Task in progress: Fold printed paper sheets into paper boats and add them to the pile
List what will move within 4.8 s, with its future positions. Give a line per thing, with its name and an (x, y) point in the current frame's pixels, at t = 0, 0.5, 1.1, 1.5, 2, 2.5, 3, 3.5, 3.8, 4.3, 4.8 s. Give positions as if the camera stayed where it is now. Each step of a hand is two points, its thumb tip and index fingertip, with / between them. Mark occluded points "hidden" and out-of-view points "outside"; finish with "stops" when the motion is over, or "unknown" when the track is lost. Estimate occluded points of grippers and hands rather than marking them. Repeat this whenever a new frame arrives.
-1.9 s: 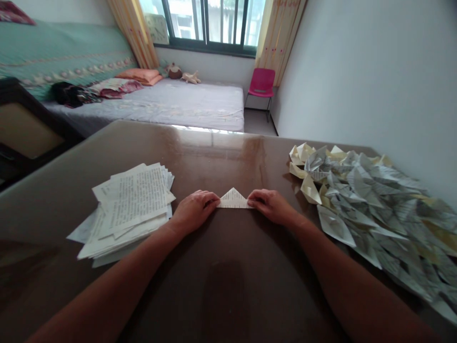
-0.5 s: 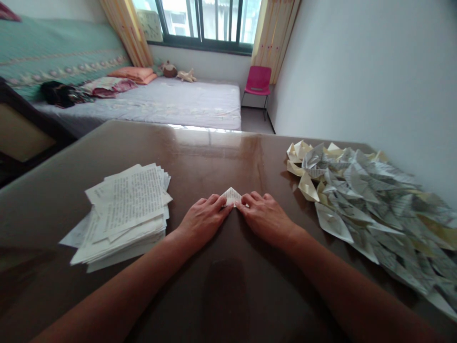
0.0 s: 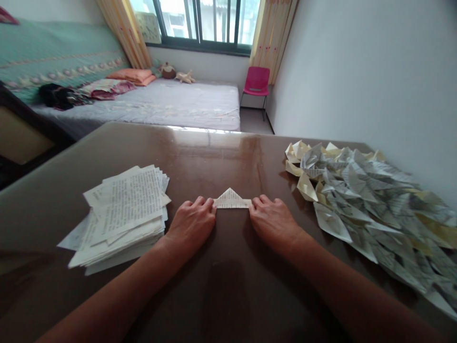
folded printed paper sheet: (231, 200) (230, 200) (232, 207) (232, 208) (227, 207) (229, 210) (229, 210) (229, 206) stops
left hand: (210, 214)/(215, 211) (213, 211)/(213, 211) (227, 212)/(233, 194) (227, 213)/(225, 213) (223, 205)/(229, 190) (223, 211)/(231, 199) (226, 208)/(232, 191) (227, 214)/(237, 206) (228, 214)/(240, 204) (238, 221)/(240, 203) (236, 212)/(238, 204)
right hand: (254, 215)/(252, 216) (240, 209)/(239, 197) (238, 209)/(232, 200) (241, 214)/(239, 208) (245, 210)/(243, 211) (239, 211)/(242, 200) (240, 208)/(241, 207) (240, 204)/(241, 206) (245, 211)/(240, 210) (246, 213)/(238, 208) (243, 210)/(240, 208)

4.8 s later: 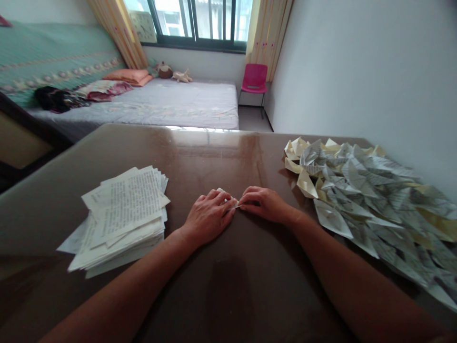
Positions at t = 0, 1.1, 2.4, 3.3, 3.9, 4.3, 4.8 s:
folded printed paper sheet: (228, 202) (227, 198) (224, 201) (224, 194) (233, 207) (236, 211) (236, 211)
left hand: (235, 211)/(238, 203) (227, 213)/(233, 207) (226, 205)/(232, 186) (230, 209)/(236, 200) (225, 212)/(233, 214) (233, 216)/(236, 216) (234, 208)/(231, 208)
right hand: (243, 208)/(240, 206) (239, 200)/(243, 200) (239, 199)/(237, 198) (237, 201)/(242, 215) (250, 185)/(248, 187) (243, 196)/(242, 192) (250, 186)/(247, 189)

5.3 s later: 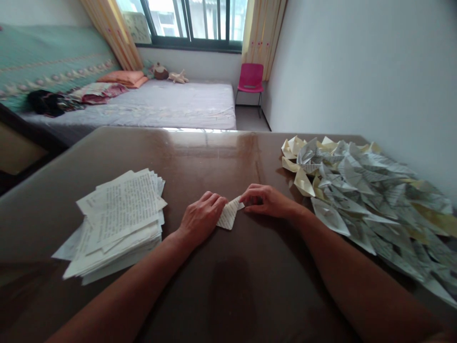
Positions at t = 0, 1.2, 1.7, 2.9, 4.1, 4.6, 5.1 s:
folded printed paper sheet: (228, 214) (231, 202) (231, 205) (217, 207) (226, 195) (227, 193) (228, 190)
left hand: (223, 208)/(226, 206) (227, 210)/(232, 204) (229, 219)/(235, 209) (224, 219)/(233, 209) (215, 195)/(219, 196) (216, 200)/(211, 196) (212, 195)/(215, 189)
right hand: (247, 210)/(242, 204) (243, 207)/(236, 200) (239, 203)/(239, 203) (240, 205)/(237, 207) (245, 200)/(246, 206) stops

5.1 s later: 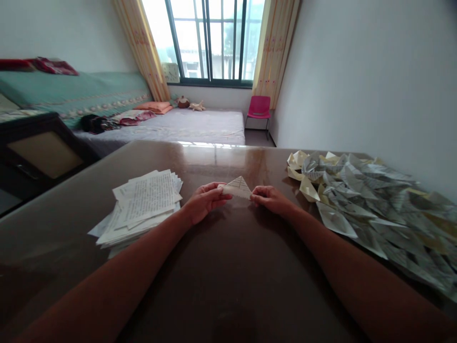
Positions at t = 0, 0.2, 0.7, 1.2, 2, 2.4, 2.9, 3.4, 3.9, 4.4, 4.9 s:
left hand: (224, 190)/(227, 187) (222, 190)/(226, 187) (219, 187)/(230, 185) (222, 191)/(226, 190) (228, 200)/(230, 192) (225, 195)/(227, 188) (224, 193)/(221, 189) (223, 189)/(227, 186) (225, 186)/(228, 182) (228, 191)/(229, 187) (230, 193)/(227, 189)
right hand: (252, 198)/(254, 203) (252, 197)/(254, 203) (252, 196)/(254, 199) (251, 197)/(250, 199) (254, 193)/(253, 195) (253, 193)/(251, 195) (254, 191)/(251, 192) (254, 192)/(251, 192) (251, 197)/(256, 198) (253, 198)/(258, 198) (251, 202)/(254, 201)

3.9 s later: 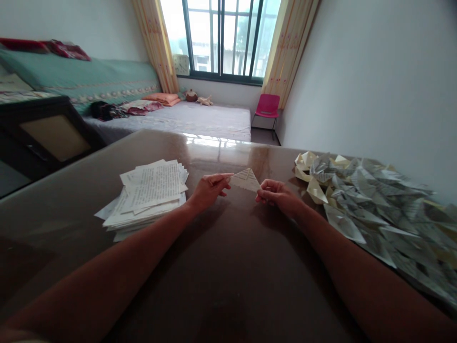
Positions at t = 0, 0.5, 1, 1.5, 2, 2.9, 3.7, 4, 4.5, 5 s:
folded printed paper sheet: (246, 180) (249, 181) (246, 185) (244, 186) (244, 188) (243, 193) (245, 207) (243, 209) (246, 209) (247, 210)
left hand: (232, 180)/(235, 175) (235, 185)/(236, 181) (237, 187)/(234, 183) (237, 190)/(234, 189) (237, 189)/(235, 186) (243, 195)/(246, 184) (241, 201)/(249, 187) (237, 204)/(243, 192) (233, 208)/(238, 207) (237, 211)/(242, 209)
right hand: (258, 193)/(262, 194) (260, 194)/(264, 195) (258, 197)/(260, 197) (255, 191)/(261, 203) (254, 193)/(259, 205) (243, 202)/(243, 188) (247, 200)/(241, 192) (249, 204)/(245, 195) (260, 212)/(250, 207) (257, 210)/(253, 206)

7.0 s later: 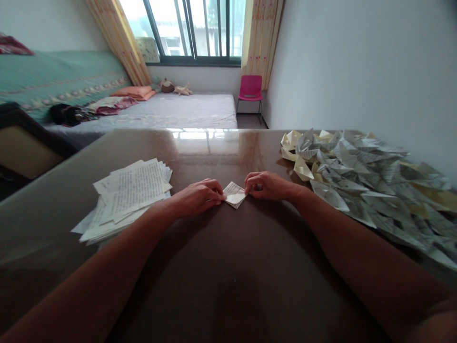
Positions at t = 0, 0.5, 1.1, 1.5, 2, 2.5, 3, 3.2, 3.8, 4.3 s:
left hand: (220, 202)/(228, 204) (220, 198)/(222, 193) (218, 196)/(224, 196) (223, 203)/(231, 203) (229, 201)/(232, 200) (223, 195)/(227, 192) (223, 187)/(225, 186) (223, 188)/(226, 186) (216, 201)/(229, 194) (218, 201)/(224, 199)
right hand: (253, 194)/(247, 196) (252, 194)/(248, 195) (252, 194)/(247, 194) (252, 194)/(247, 194) (242, 202)/(237, 197) (242, 188)/(241, 191) (242, 187)/(239, 184) (242, 188)/(238, 187) (246, 196)/(239, 193) (241, 191)/(243, 192)

